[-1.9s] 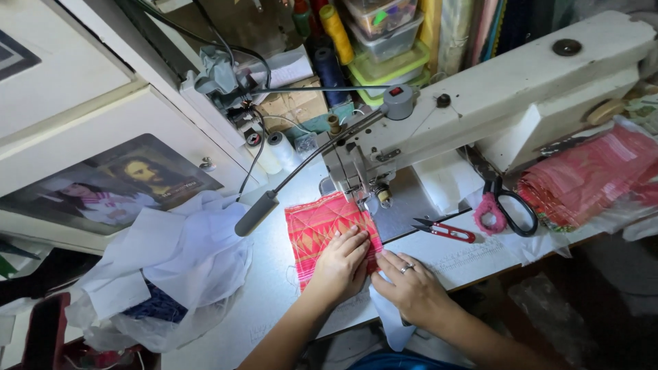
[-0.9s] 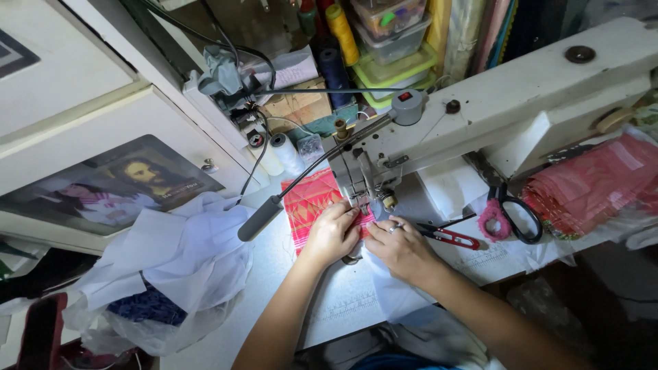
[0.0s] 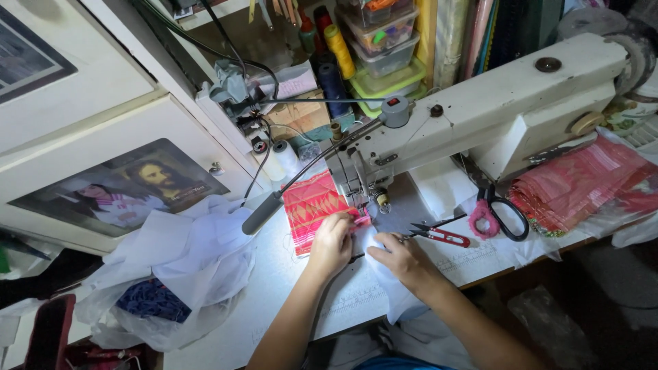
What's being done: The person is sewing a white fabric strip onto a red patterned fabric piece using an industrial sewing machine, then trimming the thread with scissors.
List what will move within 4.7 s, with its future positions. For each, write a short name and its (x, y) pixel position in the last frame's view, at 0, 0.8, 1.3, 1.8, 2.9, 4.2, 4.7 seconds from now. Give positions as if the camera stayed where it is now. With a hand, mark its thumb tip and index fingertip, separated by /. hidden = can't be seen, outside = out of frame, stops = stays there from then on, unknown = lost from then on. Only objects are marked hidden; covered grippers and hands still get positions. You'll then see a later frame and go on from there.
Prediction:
red patterned fabric piece: (322, 211) (323, 211) (323, 212) (324, 212) (323, 209) (314, 207) (312, 228)
white fabric strip: (394, 284) (397, 297) (393, 301) (394, 304) (387, 283) (391, 276) (399, 270)
left hand: (351, 234)/(355, 228) (355, 253)/(364, 247) (361, 253)/(356, 259) (363, 254)/(362, 255) (357, 242)/(364, 230) (336, 252)/(338, 228) (352, 252)/(345, 238)
right hand: (377, 251)/(368, 251) (393, 280)/(379, 281) (382, 277)/(365, 277) (380, 276)/(366, 277) (384, 243)/(372, 241) (378, 231)/(370, 230) (382, 225)/(373, 228)

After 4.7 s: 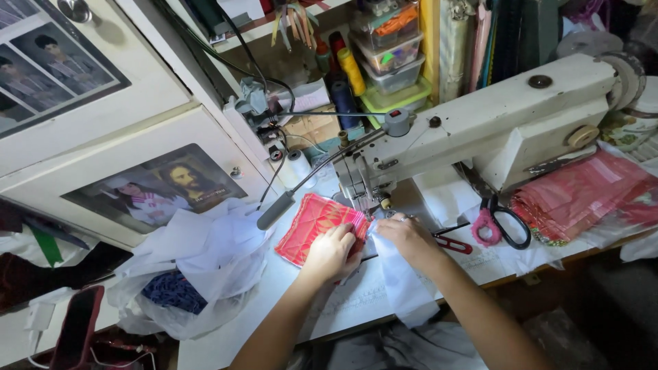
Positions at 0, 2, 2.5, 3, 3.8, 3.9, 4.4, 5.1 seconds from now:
red patterned fabric piece: (321, 232) (332, 235) (333, 233) (329, 238) (325, 227) (325, 228) (332, 232) (335, 234)
white fabric strip: (404, 277) (442, 245) (442, 245) (442, 245) (454, 231) (455, 232) (457, 239) (436, 261)
left hand: (358, 257)/(352, 243) (371, 228)/(368, 218) (371, 233)/(365, 227) (363, 229)/(362, 228) (361, 216)/(362, 222) (362, 215)/(364, 221) (364, 214)/(365, 218) (369, 216)/(370, 221)

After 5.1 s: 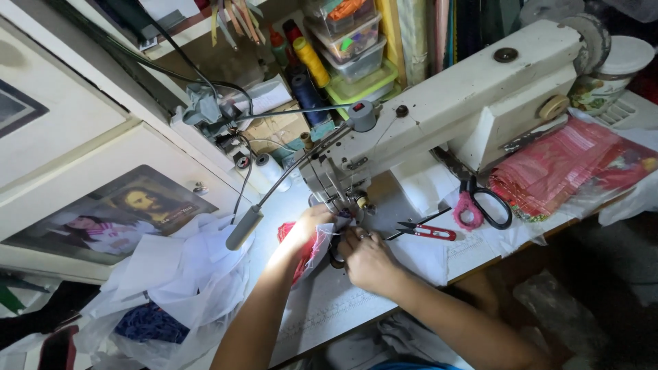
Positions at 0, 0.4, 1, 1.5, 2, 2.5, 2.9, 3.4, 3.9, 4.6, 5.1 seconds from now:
white fabric strip: (417, 256) (415, 255) (417, 258) (410, 272) (399, 250) (375, 265) (373, 298) (372, 299) (379, 298) (386, 293) (371, 301)
left hand: (339, 224)/(342, 229) (339, 219)/(345, 218) (333, 213)/(340, 214) (336, 221)/(344, 219) (339, 233)/(343, 234) (336, 229)/(339, 233) (337, 226)/(342, 232) (336, 226)/(340, 231) (343, 221)/(349, 223) (343, 219)/(350, 215) (343, 227)/(349, 226)
right hand: (352, 263)/(347, 253) (343, 253)/(343, 248) (348, 261)/(346, 254) (340, 257)/(339, 253) (364, 241)/(361, 239) (361, 229)/(357, 223) (370, 255)/(357, 246) (362, 261)/(345, 258) (370, 269)/(358, 266) (354, 244)/(345, 245) (349, 263)/(348, 257)

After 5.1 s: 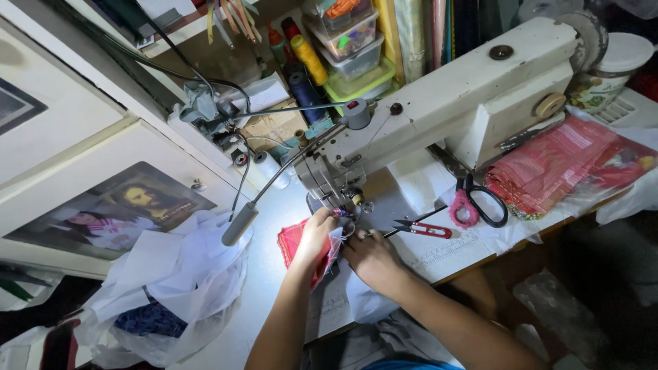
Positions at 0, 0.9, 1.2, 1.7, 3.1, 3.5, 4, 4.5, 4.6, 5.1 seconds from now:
white fabric strip: (367, 293) (365, 292) (362, 290) (375, 283) (383, 273) stops
left hand: (339, 219)/(345, 218) (348, 234)/(346, 223) (346, 232)/(344, 222) (345, 225)/(343, 223) (349, 230)/(346, 233) (342, 227)/(345, 229) (342, 227)/(345, 226) stops
right hand: (345, 256)/(344, 249) (356, 261)/(348, 240) (351, 257)/(344, 237) (356, 243)/(352, 235) (351, 219)/(349, 217) (356, 220)/(354, 219) (355, 221)/(352, 212) (349, 219)/(349, 221) (351, 222)/(350, 224) (359, 233)/(351, 232)

